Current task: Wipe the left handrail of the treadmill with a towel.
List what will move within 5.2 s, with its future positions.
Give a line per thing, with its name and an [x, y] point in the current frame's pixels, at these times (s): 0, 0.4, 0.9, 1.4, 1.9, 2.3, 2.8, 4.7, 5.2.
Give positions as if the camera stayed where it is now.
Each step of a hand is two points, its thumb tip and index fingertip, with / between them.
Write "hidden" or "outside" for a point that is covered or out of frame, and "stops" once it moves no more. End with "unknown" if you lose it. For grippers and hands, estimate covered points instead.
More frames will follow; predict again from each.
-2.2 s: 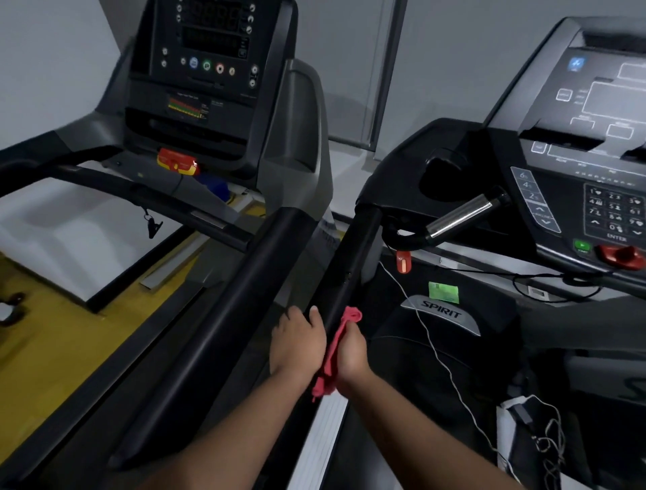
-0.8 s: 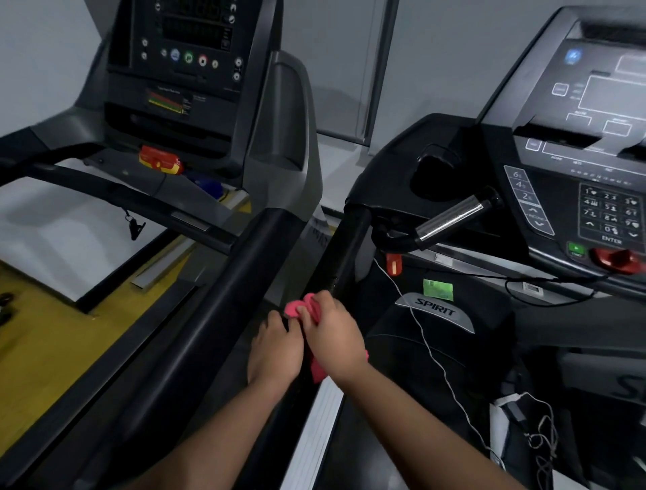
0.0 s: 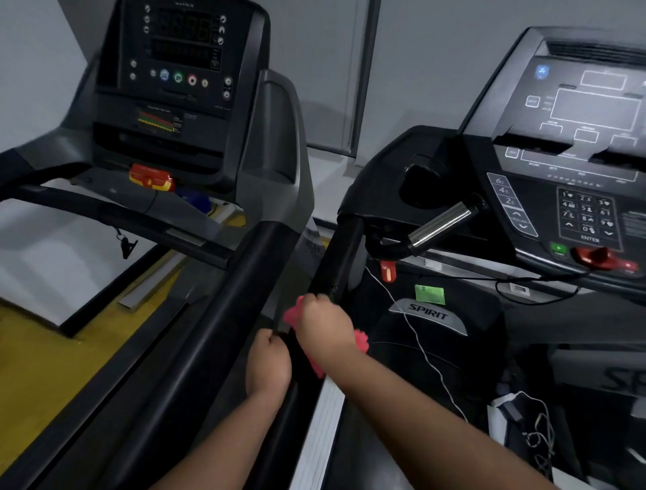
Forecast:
pink towel: [308, 328] [347, 337] [320, 328] [323, 361] [330, 337] [325, 351] [319, 340] [302, 326] [300, 324]
left hand: [273, 341]/[285, 342] [266, 344]/[280, 340] [269, 335]/[279, 330] [304, 319]/[297, 327] [321, 322]/[307, 334] [323, 322]/[302, 326] [290, 304]/[294, 298] [304, 296]/[313, 316] unknown
right hand: [304, 313]/[307, 302] [307, 313]/[306, 298] [304, 305]/[306, 293] [333, 320]/[326, 325] [337, 299]/[315, 311] [327, 309]/[298, 320] [322, 309]/[320, 302] [320, 326]/[321, 348] [312, 320]/[320, 323]

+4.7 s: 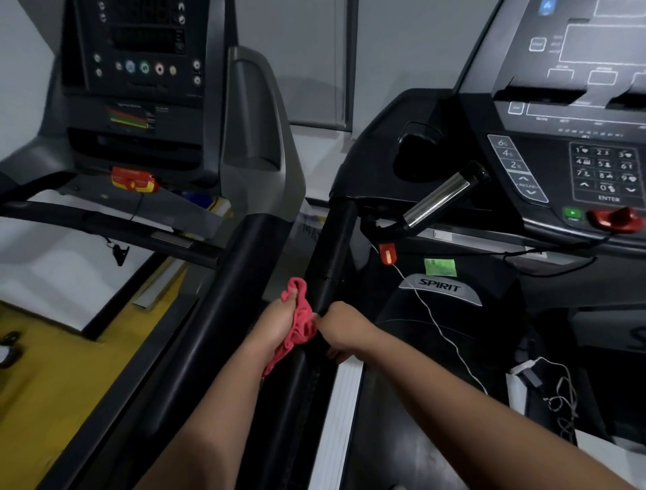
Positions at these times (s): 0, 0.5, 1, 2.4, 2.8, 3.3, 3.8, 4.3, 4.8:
pink towel: [299, 321] [297, 319] [294, 318] [321, 331] [329, 337] [333, 321] [331, 320] [334, 316] [328, 310]
right hand: [316, 320]/[319, 343] [306, 315]/[316, 316] [307, 312]/[320, 340] [328, 294]/[323, 305] [323, 299]/[308, 309] [332, 279]/[315, 289] [331, 278]/[313, 290] [338, 283]/[332, 279] [332, 288]/[331, 278]

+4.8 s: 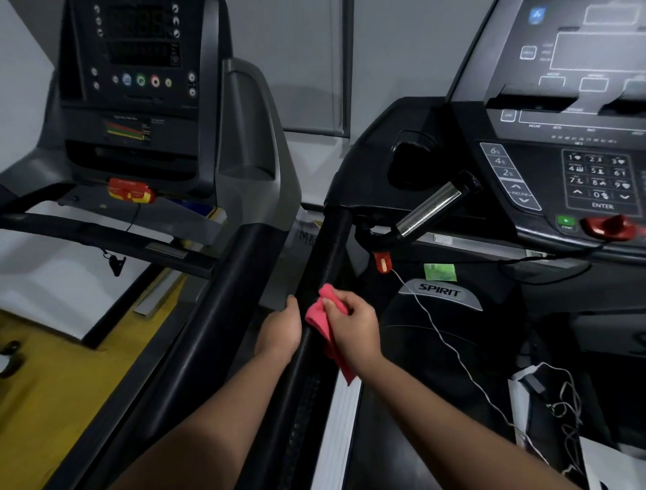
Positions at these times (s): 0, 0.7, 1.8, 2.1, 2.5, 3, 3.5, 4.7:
pink towel: [322, 321] [318, 306] [324, 343] [326, 329] [325, 355] [303, 302] [314, 308] [309, 313]
left hand: [288, 296]/[289, 317] [287, 297]/[290, 318] [288, 296]/[295, 321] [287, 296]/[295, 321] [287, 297]/[273, 307] [286, 309]/[288, 318] [265, 341]/[268, 346] [271, 332]/[277, 344]
right hand: [325, 299]/[325, 289] [320, 281]/[312, 272] [329, 307]/[327, 305] [319, 294]/[306, 304] [321, 317]/[310, 323] [298, 292]/[297, 285] [275, 313]/[282, 309] [282, 308]/[281, 306]

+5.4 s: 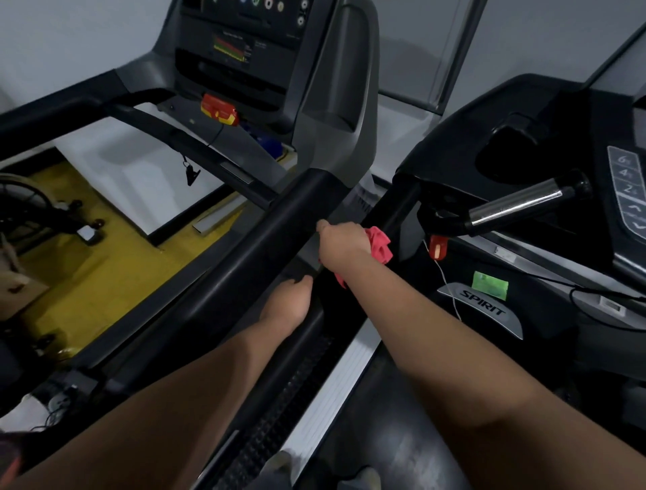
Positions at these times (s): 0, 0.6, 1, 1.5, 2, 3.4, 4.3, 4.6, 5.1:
pink towel: [373, 248] [371, 239] [368, 240] [354, 252] [365, 279] [369, 270] [379, 245] [367, 233] [365, 234]
left hand: [305, 275]/[311, 293] [304, 278]/[311, 297] [304, 277]/[310, 285] [306, 274]/[309, 289] [343, 240]/[335, 246] [342, 241]/[341, 252] [342, 240]/[333, 243] [340, 242]/[335, 247] [331, 243]/[334, 249]
right hand: [329, 244]/[323, 230] [332, 249]/[329, 240] [318, 251]/[324, 244] [354, 266]/[354, 253] [374, 274]/[376, 269] [370, 234]/[353, 232] [379, 241]/[381, 229] [368, 225]/[370, 218] [372, 221]/[370, 215]

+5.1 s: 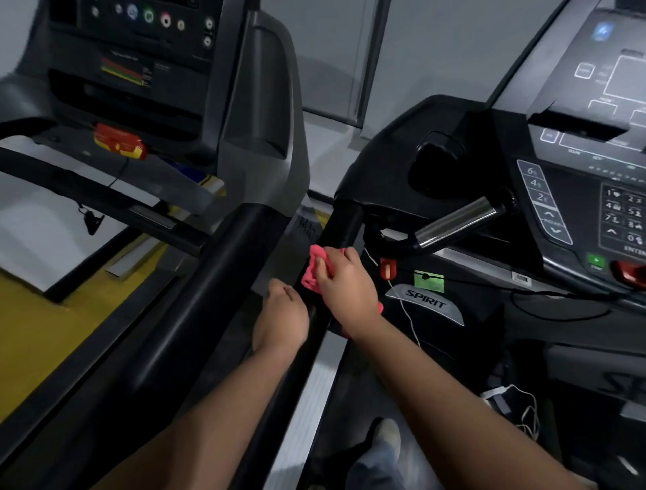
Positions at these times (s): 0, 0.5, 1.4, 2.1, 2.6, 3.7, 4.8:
pink towel: [317, 271] [313, 274] [317, 249] [312, 265] [334, 299] [330, 311] [300, 256]
left hand: [281, 287]/[285, 291] [285, 287]/[289, 290] [266, 311]/[279, 321] [270, 306]/[271, 312] [289, 285]/[293, 276] [317, 256]/[307, 264] [305, 260]/[305, 265]
right hand: [322, 257]/[318, 249] [314, 267]/[317, 248] [286, 264]/[288, 255] [309, 272]/[311, 263] [339, 281]/[341, 272] [344, 269]/[321, 276] [321, 257]/[308, 261]

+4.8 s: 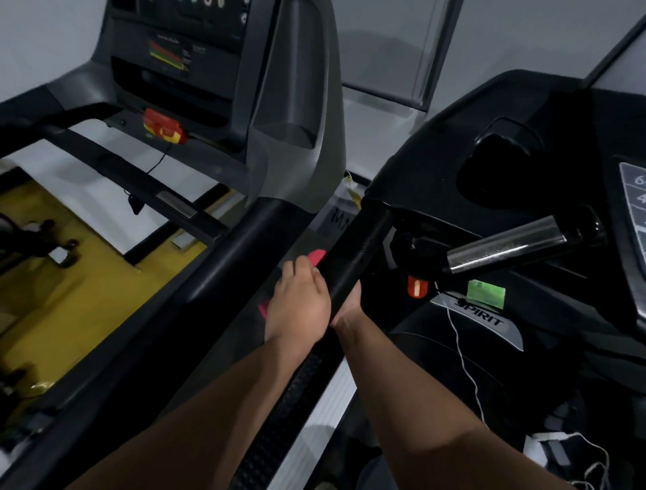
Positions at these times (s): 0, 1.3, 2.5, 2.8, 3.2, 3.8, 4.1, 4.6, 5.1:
pink towel: [314, 260] [341, 311] [350, 311] [357, 288] [339, 320] [335, 265] [368, 275] [351, 234] [320, 255]
left hand: [310, 268]/[313, 272] [315, 266]/[313, 272] [314, 266]/[312, 268] [313, 266]/[311, 268] [313, 265]/[313, 267] [309, 268]/[311, 276] [294, 283]/[305, 281] [270, 275]/[286, 269] [291, 270]/[297, 270]
right hand: [339, 262]/[321, 266] [342, 271]/[346, 284] [355, 287]/[352, 285] [354, 266]/[330, 263] [354, 263]/[324, 266] [329, 266]/[328, 257] [318, 253]/[320, 265] [300, 266]/[310, 248] [318, 255]/[321, 249]

